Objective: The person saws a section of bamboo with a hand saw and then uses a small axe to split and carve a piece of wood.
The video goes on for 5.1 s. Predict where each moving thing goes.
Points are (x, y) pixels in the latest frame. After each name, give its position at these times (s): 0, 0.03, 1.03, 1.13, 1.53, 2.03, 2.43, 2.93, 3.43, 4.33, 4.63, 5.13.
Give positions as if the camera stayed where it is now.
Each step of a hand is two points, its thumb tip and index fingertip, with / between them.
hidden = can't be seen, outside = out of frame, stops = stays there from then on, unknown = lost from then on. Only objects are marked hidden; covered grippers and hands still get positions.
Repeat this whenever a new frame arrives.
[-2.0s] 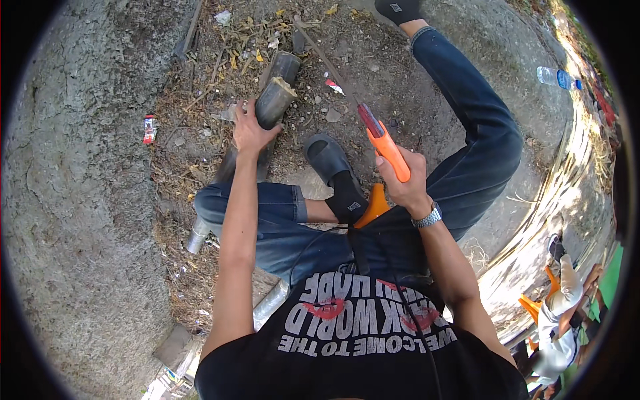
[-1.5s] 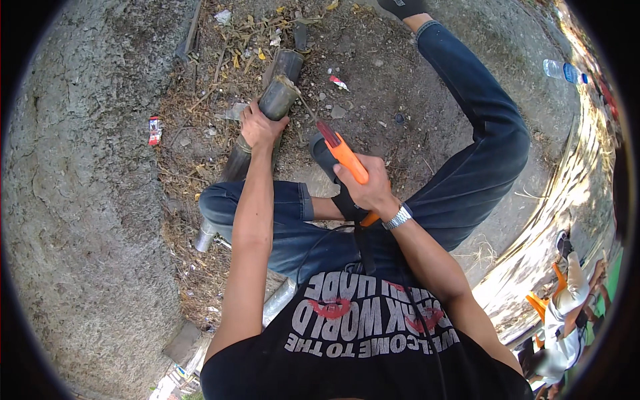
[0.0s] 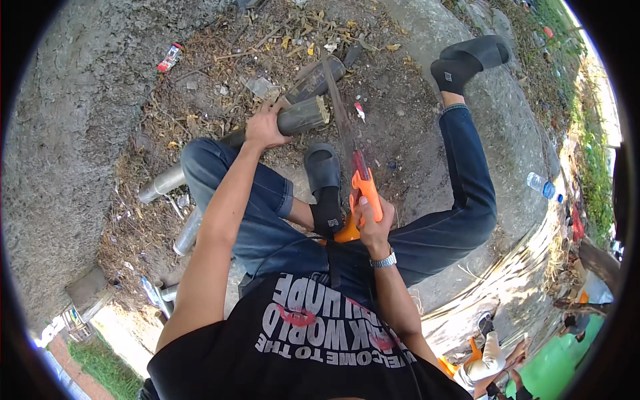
hand saw with orange handle: (355, 148) (353, 148) (331, 158) (316, 114) (321, 114) (327, 140) (299, 97) (325, 140) (372, 126) (318, 138) (314, 136) (318, 143)
dark bamboo pole: (285, 122) (284, 123) (271, 109) (274, 105) (276, 107) (268, 109) (268, 107) (262, 109) (271, 116) (283, 118) (274, 117) (270, 116)
left hand: (287, 138)/(282, 105) (287, 137)/(282, 105) (277, 121)/(262, 96) (282, 122)/(267, 97) (279, 118)/(266, 96) (274, 119)/(259, 98) (273, 119)/(258, 99) (269, 122)/(250, 102) (275, 131)/(263, 108) (287, 130)/(263, 109) (283, 129)/(259, 109) (282, 128)/(256, 111)
right hand: (361, 193)/(354, 193) (359, 194)/(352, 195) (335, 184)/(344, 191) (330, 162)/(339, 168) (333, 153)/(341, 158) (336, 163)/(342, 163) (322, 152)/(327, 152) (337, 176)/(343, 174) (382, 183)/(385, 181) (329, 194)/(335, 192) (328, 187)/(334, 187) (332, 195)/(336, 191)

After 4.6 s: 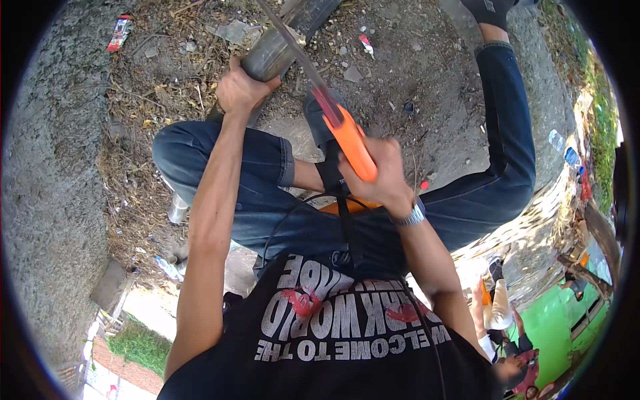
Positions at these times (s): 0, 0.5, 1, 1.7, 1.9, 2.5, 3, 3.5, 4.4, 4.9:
hand saw with orange handle: (320, 90) (326, 98) (311, 54) (335, 91) (345, 96) (389, 145) (361, 127) (355, 116) (351, 80) (337, 131)
dark bamboo pole: (261, 64) (256, 63) (265, 62) (253, 58) (259, 56) (290, 70) (288, 57) (285, 64) (277, 71) (279, 71)
left hand: (275, 76)/(240, 57) (274, 75)/(237, 60) (276, 76)/(243, 55) (261, 69)/(227, 51) (273, 72)/(240, 49) (297, 90)/(268, 62) (295, 77)/(271, 42) (292, 81)/(267, 51) (285, 89)/(258, 59) (284, 88)/(260, 59)
right hand: (345, 158)/(352, 156) (350, 166)/(355, 159) (339, 142)/(335, 129) (354, 161)/(363, 155) (370, 173)/(377, 168) (399, 198)/(405, 200) (380, 197)/(387, 196) (367, 192)/(371, 180) (379, 166)/(377, 159) (358, 194)/(361, 189)

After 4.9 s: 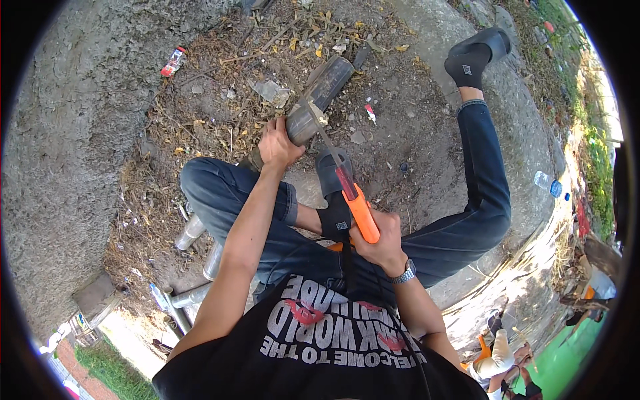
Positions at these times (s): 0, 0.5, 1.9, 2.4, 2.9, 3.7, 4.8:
hand saw with orange handle: (340, 172) (324, 143) (304, 143) (344, 194) (350, 209) (337, 204) (379, 207)
dark bamboo pole: (298, 129) (296, 125) (285, 134) (290, 130) (291, 130) (283, 134) (289, 125)
left hand: (300, 143)/(284, 116) (302, 144)/(282, 119) (296, 146)/(273, 121) (295, 146)/(276, 116) (296, 147)/(277, 117) (290, 151)/(272, 123) (293, 139)/(270, 113)
right hand: (354, 223)/(357, 219) (336, 209)/(341, 204) (325, 201)/(334, 197) (357, 255)/(360, 252) (368, 284)/(371, 281) (347, 259)/(343, 240) (386, 264)/(388, 260)

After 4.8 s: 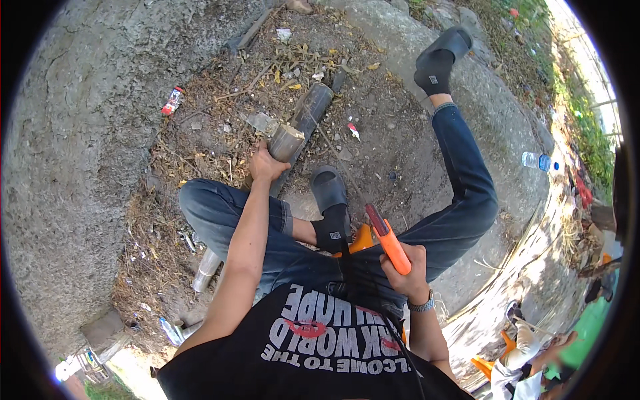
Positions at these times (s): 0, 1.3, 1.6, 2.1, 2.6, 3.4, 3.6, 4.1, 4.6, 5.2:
hand saw with orange handle: (368, 205) (381, 174) (378, 174) (379, 172) (377, 165) (364, 165) (355, 164) (348, 173) (357, 186) (359, 189)
dark bamboo pole: (281, 150) (269, 153) (267, 154) (288, 146) (303, 147) (286, 153) stops
left hand: (286, 162)/(264, 141) (278, 168)/(255, 150) (278, 168)/(253, 152) (295, 164)/(272, 152) (308, 162)/(285, 150) (295, 166)/(274, 142) (294, 165)/(271, 144) (295, 164)/(272, 149) stops
right hand: (383, 257)/(384, 253) (368, 195)/(374, 206) (367, 194)/(371, 205) (368, 193)/(371, 204) (371, 197)/(374, 208) (383, 217)/(386, 218) (385, 208)/(380, 210) (381, 221)/(378, 224) (389, 237)/(391, 240) (389, 238)/(391, 240)

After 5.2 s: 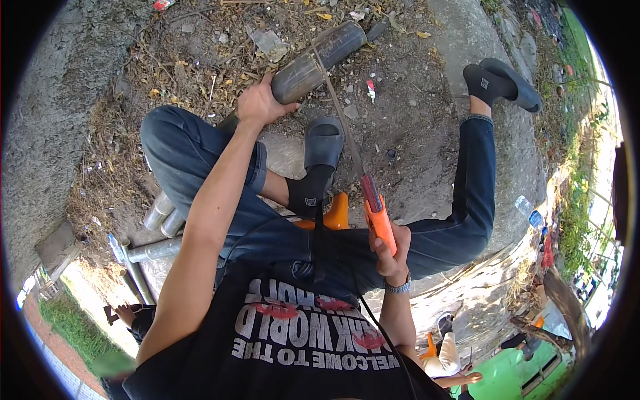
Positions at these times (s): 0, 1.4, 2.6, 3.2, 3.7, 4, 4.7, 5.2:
hand saw with orange handle: (360, 168) (365, 170) (517, 311) (382, 137) (391, 148) (381, 132) (371, 151) (353, 147)
dark bamboo pole: (286, 87) (285, 87) (258, 86) (293, 87) (296, 116) (275, 77) (275, 83) (275, 104)
left hand: (297, 105)/(271, 75) (294, 105)/(267, 73) (259, 110)/(240, 72) (292, 110)/(269, 84) (295, 134)/(275, 107) (276, 102)/(260, 53) (266, 104)/(262, 58) (270, 131)/(256, 92)
right hand: (375, 237)/(374, 237) (377, 233)/(380, 227) (475, 330)/(475, 326) (385, 216)/(387, 212) (388, 219)/(390, 216) (384, 205)/(384, 200) (371, 221)/(373, 218) (360, 214)/(361, 210)

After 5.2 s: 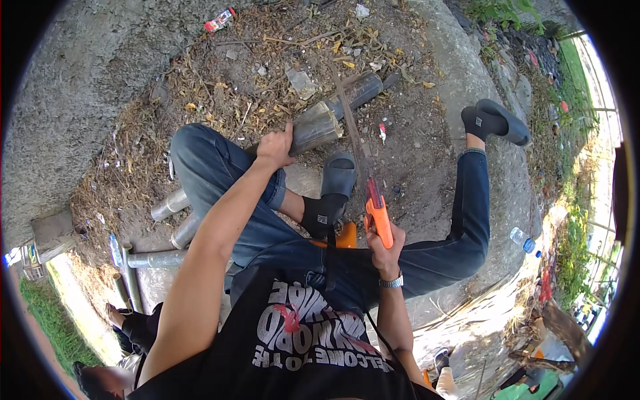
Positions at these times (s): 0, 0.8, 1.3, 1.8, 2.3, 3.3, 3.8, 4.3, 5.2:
hand saw with orange handle: (367, 175) (354, 177) (340, 153) (339, 169) (352, 189) (335, 167) (385, 185) (354, 186) (351, 203)
dark bamboo pole: (300, 136) (302, 128) (302, 127) (293, 123) (301, 126) (289, 116) (294, 115) (294, 122) (299, 123)
left hand: (293, 159)/(285, 124) (307, 145)/(291, 117) (303, 145)/(290, 117) (297, 141)/(285, 115) (302, 144)/(290, 116) (296, 138)/(284, 113) (297, 131)/(283, 110) (302, 139)/(284, 112) (306, 141)/(292, 107)
right hand: (370, 233)/(371, 230) (354, 237)/(357, 235) (341, 210)/(346, 210) (343, 214)/(346, 213) (354, 235)/(354, 229) (337, 223)/(344, 215) (387, 256)/(389, 254) (359, 247)/(363, 245) (354, 265)/(363, 263)

